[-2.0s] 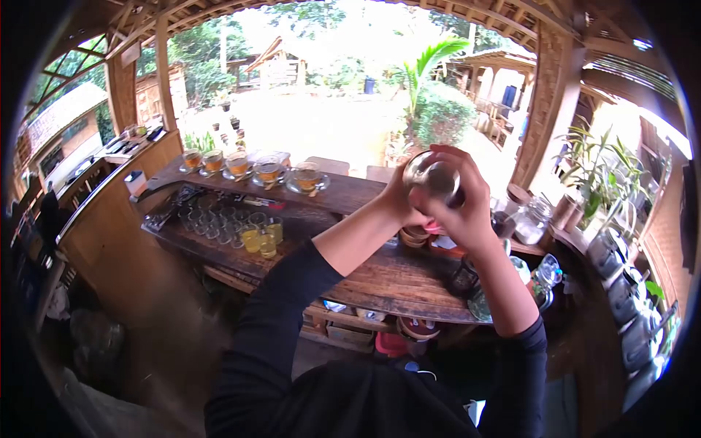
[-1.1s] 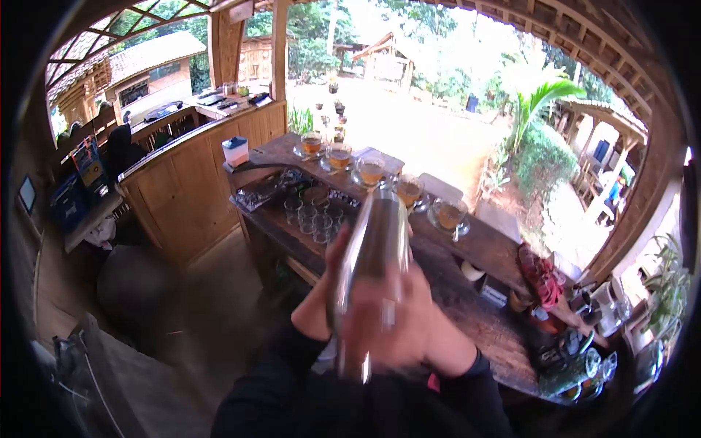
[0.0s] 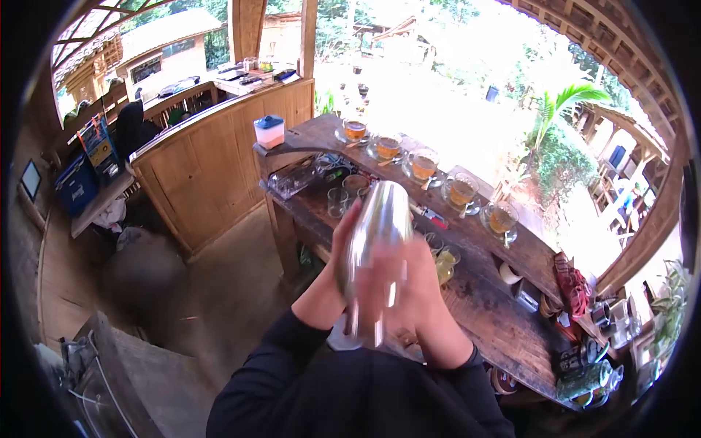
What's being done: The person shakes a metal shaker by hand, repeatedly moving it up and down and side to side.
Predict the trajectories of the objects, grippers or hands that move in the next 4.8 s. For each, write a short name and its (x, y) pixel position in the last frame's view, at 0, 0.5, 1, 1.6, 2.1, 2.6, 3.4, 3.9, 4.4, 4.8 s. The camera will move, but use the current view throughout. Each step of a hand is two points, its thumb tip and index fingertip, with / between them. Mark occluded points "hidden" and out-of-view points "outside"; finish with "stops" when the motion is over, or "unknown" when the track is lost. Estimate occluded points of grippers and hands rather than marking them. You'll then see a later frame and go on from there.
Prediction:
stainless steel cocktail shaker: (379, 252) (360, 264) (369, 282) (478, 255) (585, 290) (645, 338) hidden hidden (634, 389) (600, 335)
left hand: (350, 219)/(391, 211) (323, 217)/(373, 209) (328, 231)/(367, 209) (439, 236)/(475, 235) (551, 267)/(571, 280) (633, 318)/(639, 325) unknown
right hand: (361, 297)/(364, 283) (347, 299)/(349, 287) (357, 336)/(348, 329) (474, 279)/(493, 246) (600, 315)/(610, 283) (648, 356)/(657, 336) unknown

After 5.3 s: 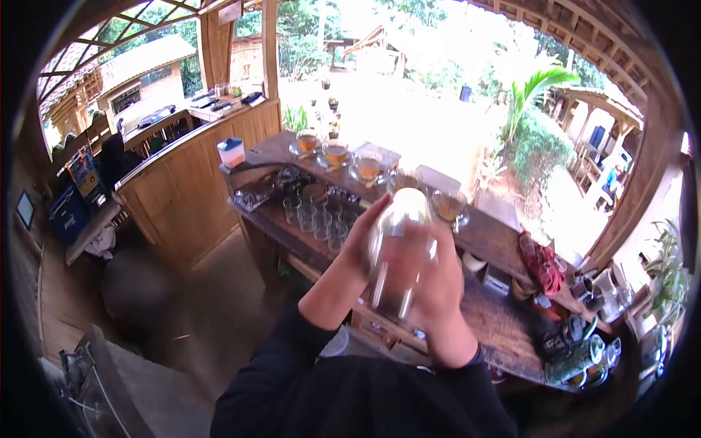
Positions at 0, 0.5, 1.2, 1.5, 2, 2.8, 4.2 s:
stainless steel cocktail shaker: (402, 243) (354, 232) (329, 279) (356, 234) (337, 235) (306, 268) (296, 291)
left hand: (388, 210)/(411, 207) (346, 200)/(372, 199) (301, 220)/(358, 213) (336, 209)/(365, 204) (335, 221)/(361, 223) (290, 208)/(314, 194) (265, 222)/(293, 218)
right hand: (382, 280)/(390, 258) (326, 266)/(336, 239) (317, 343)/(306, 345) (332, 247)/(344, 219) (319, 245)/(334, 218) (291, 307)/(285, 303) (302, 358)/(291, 360)

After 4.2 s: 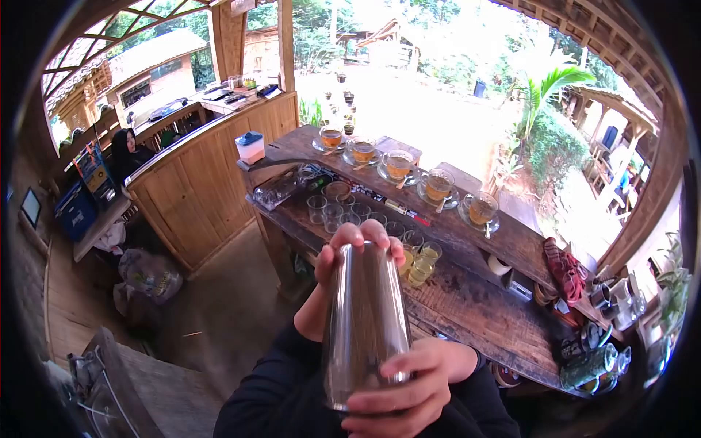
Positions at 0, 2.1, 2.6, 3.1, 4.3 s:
stainless steel cocktail shaker: (366, 328) (293, 337) (304, 331) (291, 323) (458, 295)
left hand: (321, 246)/(358, 243) (244, 260)/(283, 251) (271, 269)/(304, 253) (259, 289)/(290, 263) (426, 234)/(456, 221)
right hand: (369, 396)/(360, 401) (302, 389)/(296, 392) (305, 382)/(293, 374) (291, 368)/(282, 356) (446, 344)/(458, 345)

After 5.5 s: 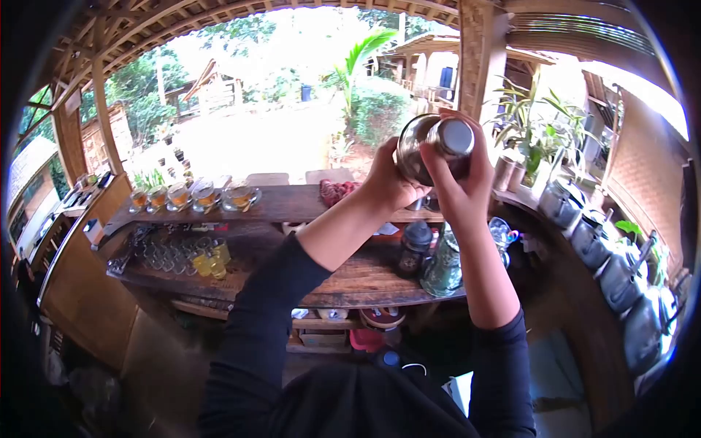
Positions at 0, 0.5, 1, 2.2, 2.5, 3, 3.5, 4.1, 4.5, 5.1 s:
stainless steel cocktail shaker: (433, 148) (460, 160) (276, 185) (114, 246) (104, 256) (106, 267) (92, 273) (95, 264) (99, 273) (92, 266)
left hand: (417, 159)/(439, 147) (435, 133)/(464, 134) (279, 159)/(306, 147) (114, 229)/(131, 215) (100, 233)/(117, 215) (95, 242)/(111, 225) (85, 262)/(96, 240) (94, 257)/(105, 244) (99, 262)/(100, 249) (92, 275)/(96, 257)
right hand: (420, 161)/(442, 122) (448, 179)/(465, 138) (248, 203)/(256, 162) (105, 273)/(99, 250) (100, 280)/(90, 276) (109, 302)/(97, 292) (92, 304)/(85, 299) (86, 281)/(83, 263) (98, 298)/(89, 285) (86, 280)/(80, 264)

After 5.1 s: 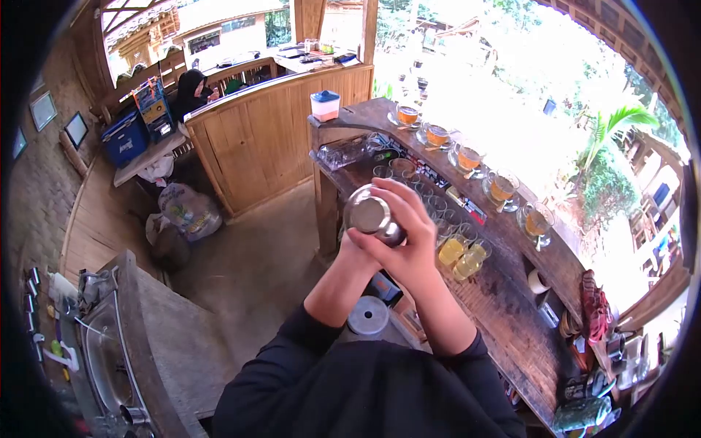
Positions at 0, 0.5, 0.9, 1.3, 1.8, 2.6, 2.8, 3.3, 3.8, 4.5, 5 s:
stainless steel cocktail shaker: (373, 216) (371, 229) (383, 231) (412, 256) (400, 238) (414, 283) (411, 208) (378, 238) (398, 239) (404, 264) (404, 257)
left hand: (345, 209)/(374, 190) (341, 207)/(369, 203) (352, 219)/(381, 212) (387, 220)/(419, 217) (383, 210)/(416, 207) (384, 208)/(443, 195) (399, 193)/(424, 191) (363, 203)/(390, 203) (386, 204)/(417, 197) (375, 183)/(431, 181) (386, 189)/(443, 192)
right hand: (361, 251)/(370, 217) (360, 279)/(364, 244) (378, 265)/(388, 229) (397, 309)/(409, 284) (400, 275)/(410, 243) (371, 323)/(381, 327) (388, 239)/(411, 200) (366, 276)/(379, 238) (390, 270)/(395, 242) (380, 332)/(377, 337) (388, 298)/(385, 286)

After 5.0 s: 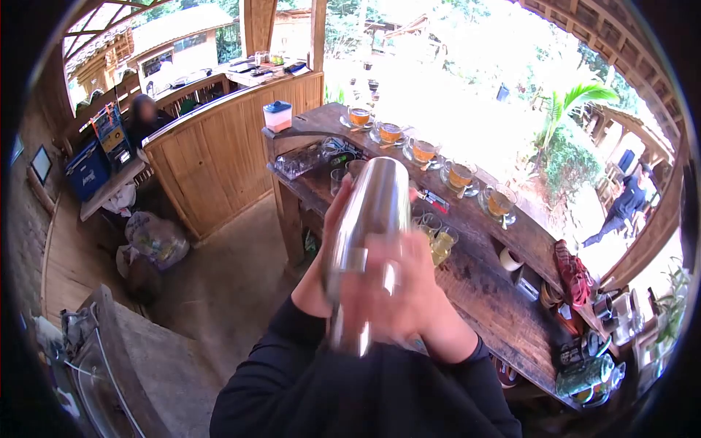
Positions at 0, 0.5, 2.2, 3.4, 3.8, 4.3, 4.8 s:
stainless steel cocktail shaker: (367, 246) (374, 222) (651, 311) (630, 317) (581, 332) (508, 300) (452, 279)
left hand: (341, 184)/(397, 180) (356, 182)/(399, 185) (648, 273)/(651, 282) (635, 260)/(641, 256) (573, 293)/(590, 251) (457, 249)/(492, 197) (384, 205)/(446, 187)
right hand: (357, 288)/(351, 275) (364, 284)/(370, 256) unknown

